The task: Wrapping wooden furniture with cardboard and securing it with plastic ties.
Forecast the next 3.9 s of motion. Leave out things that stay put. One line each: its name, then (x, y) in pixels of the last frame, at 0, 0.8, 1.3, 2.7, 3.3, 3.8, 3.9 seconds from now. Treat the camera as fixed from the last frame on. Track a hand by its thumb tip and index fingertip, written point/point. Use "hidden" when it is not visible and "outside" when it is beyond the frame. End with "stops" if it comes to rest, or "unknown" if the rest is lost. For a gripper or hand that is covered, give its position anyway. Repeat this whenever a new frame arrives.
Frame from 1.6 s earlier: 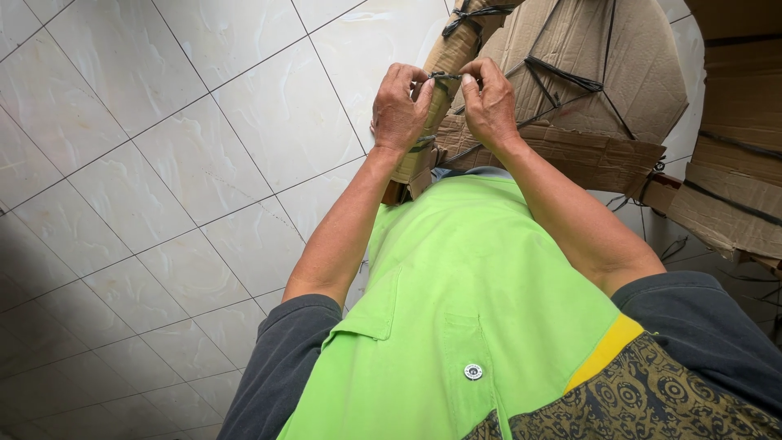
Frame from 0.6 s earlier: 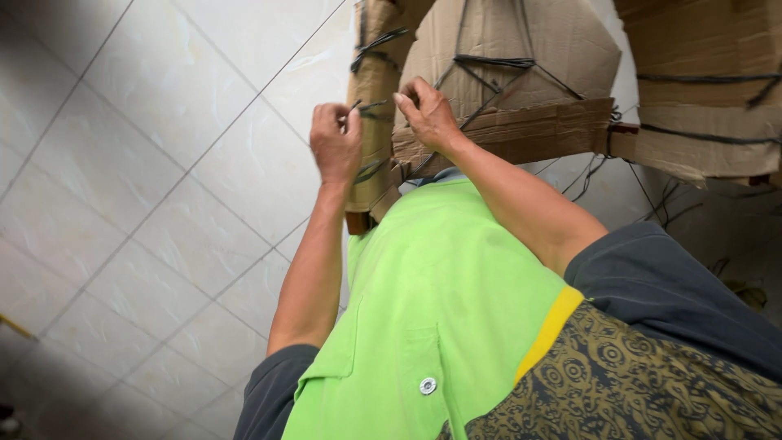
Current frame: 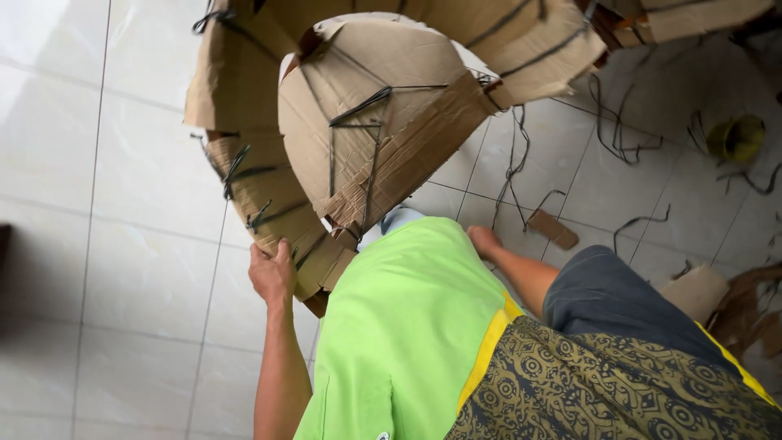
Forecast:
cardboard-wrapped round-back chair: (367, 122) (317, 146) (331, 157) (349, 154) stops
left hand: (286, 240)/(274, 249) (288, 231)/(274, 228) (290, 254)/(255, 247) outside (438, 418)/(427, 407) (446, 401)/(434, 393) (450, 403)/(438, 395)
right hand: (463, 234)/(465, 243) (457, 349)/(454, 351) (459, 368)/(455, 368) (476, 406)/(474, 402) (509, 427)/(506, 423) (536, 439)/(525, 432) (529, 431)/(524, 425)

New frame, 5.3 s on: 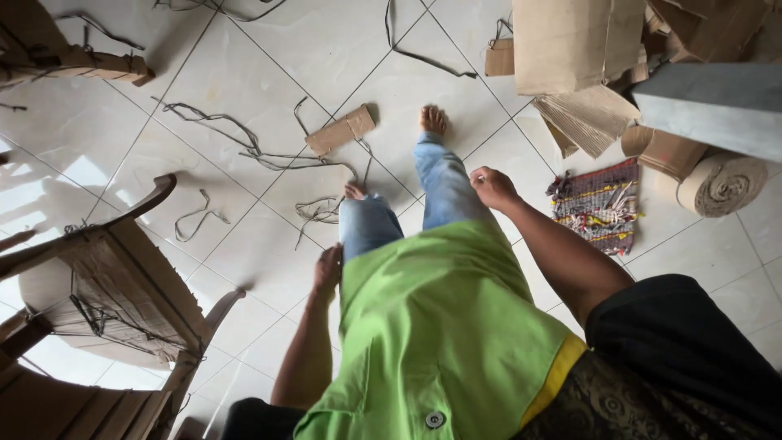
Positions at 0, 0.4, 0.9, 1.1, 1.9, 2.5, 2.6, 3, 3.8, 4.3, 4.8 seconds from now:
short black plastic tie: (415, 55) (415, 55) (447, 84) (389, 78) (269, 218) (195, 254) (180, 251) (74, 267) outside outside outside
left hand: (338, 240)/(336, 246) (376, 188)/(351, 189) (356, 181)/(345, 187) (354, 173)/(347, 182) (311, 201)/(318, 202) (216, 296)/(232, 295) (204, 299)/(219, 297) (103, 316)/(117, 308) outside outside outside
right hand: (474, 181)/(471, 179) (440, 120)/(441, 121) (424, 96)/(426, 98) (399, 110)/(402, 110) (286, 212)/(294, 206) (192, 176)/(218, 181) (170, 172)/(199, 180) (67, 179)/(87, 182) outside outside outside

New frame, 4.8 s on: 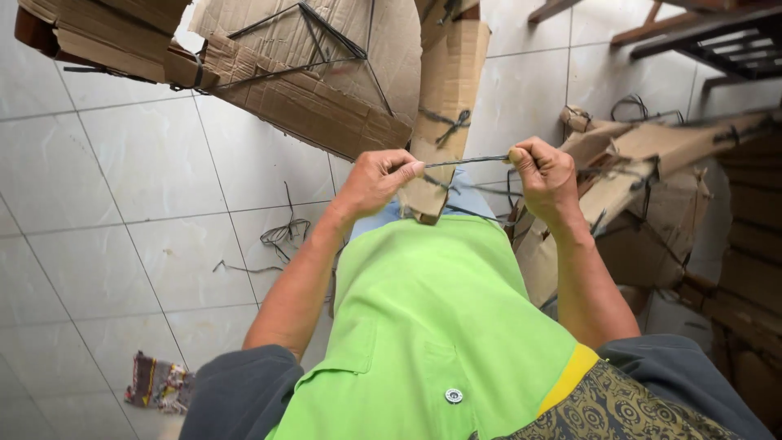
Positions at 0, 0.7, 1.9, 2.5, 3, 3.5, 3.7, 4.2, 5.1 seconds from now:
short black plastic tie: (467, 160) (424, 126) (483, 69) (473, 71) (473, 62) (459, 72) (463, 81) (460, 71) (469, 72)
left hand: (422, 162)/(422, 174) (413, 88)/(417, 101) (460, 51)/(464, 56) (482, 75)/(490, 71) (479, 79)/(484, 83) (473, 87)/(481, 77) (468, 89)/(474, 77) (473, 82)/(470, 79) (430, 80)/(432, 90)
right hand: (513, 145)/(508, 160) (475, 74)/(468, 73) (504, 72)/(481, 69) (476, 68)/(469, 70) (472, 69)/(479, 66) (479, 86)/(467, 69) (479, 81)/(470, 72) (478, 72)/(476, 72) (521, 51)/(519, 68)

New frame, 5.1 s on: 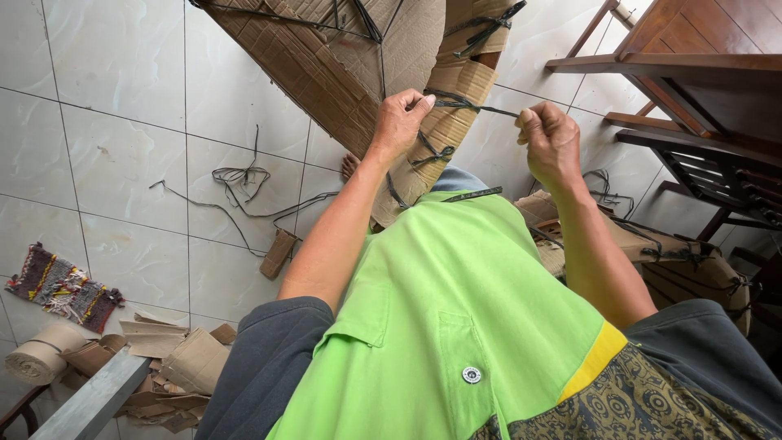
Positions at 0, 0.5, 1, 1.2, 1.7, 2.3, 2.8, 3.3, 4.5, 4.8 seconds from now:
short black plastic tie: (470, 105) (468, 105) (471, 102) (469, 96) (458, 81) (458, 83) (460, 99) (461, 99) stops
left hand: (432, 96)/(431, 106) (454, 79)/(456, 92) (467, 98)/(473, 94) (475, 91)/(469, 101) (464, 85)/(466, 102) (460, 91)/(448, 75) (454, 107)/(454, 64) (452, 100)/(455, 99) (442, 117)/(440, 115) (458, 155)/(431, 117)
right hand: (523, 110)/(515, 123) (490, 105)/(489, 118) (476, 83)/(488, 103) (468, 64)/(466, 70) (464, 94)/(470, 99) (471, 95)/(466, 91) (471, 104)/(460, 97) (468, 98)/(473, 113) (491, 92)/(492, 101) (489, 94)/(491, 85)

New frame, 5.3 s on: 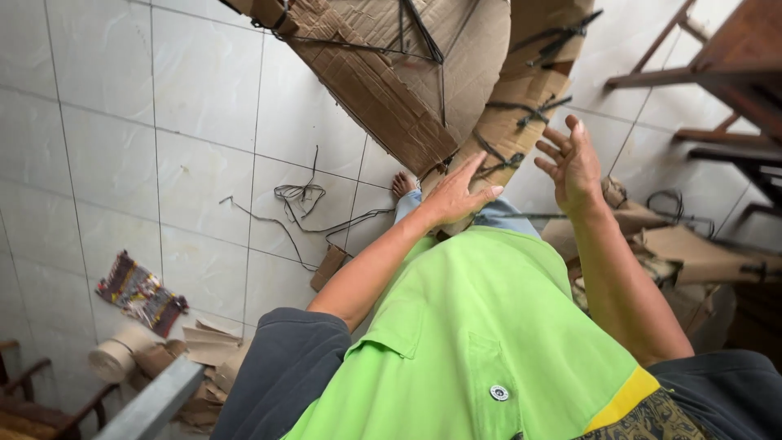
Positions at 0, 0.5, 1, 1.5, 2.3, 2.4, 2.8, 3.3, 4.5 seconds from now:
cardboard-wrapped round-back chair: (422, 73) (430, 65) (444, 76) (437, 77) (459, 83) stops
cardboard-wrapped round-back chair: (678, 263) (678, 263) (678, 263) (678, 263) (678, 263) (678, 263) (678, 263) (616, 324) (616, 296)
left hand: (502, 192)/(482, 150) (478, 225)/(474, 174) (472, 211)/(468, 166) (478, 211)/(477, 169) (484, 231)/(477, 191) (493, 267)/(493, 216) (531, 383)/(537, 349) (517, 323)/(521, 298) (510, 315)/(517, 285)
right hand: (582, 128)/(570, 120) (525, 228)/(533, 216) (566, 293)/(581, 284) (494, 330)/(504, 321) (466, 404)/(472, 391) (464, 424)/(471, 412) outside outside outside

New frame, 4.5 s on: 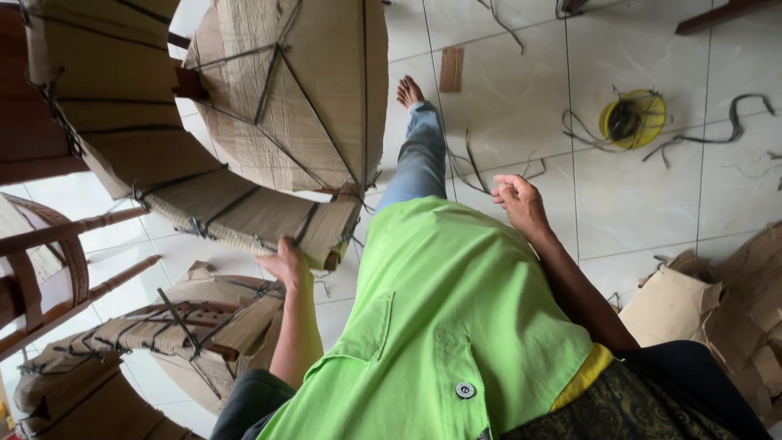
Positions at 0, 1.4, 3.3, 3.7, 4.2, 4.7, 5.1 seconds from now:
cardboard-wrapped round-back chair: (250, 110) outside outside (269, 9) (256, 59) stops
long dark plastic tie: (501, 22) (501, 22) outside outside outside outside outside
left hand: (288, 239)/(258, 250) outside unknown
right hand: (503, 186)/(497, 180) outside outside outside outside outside outside

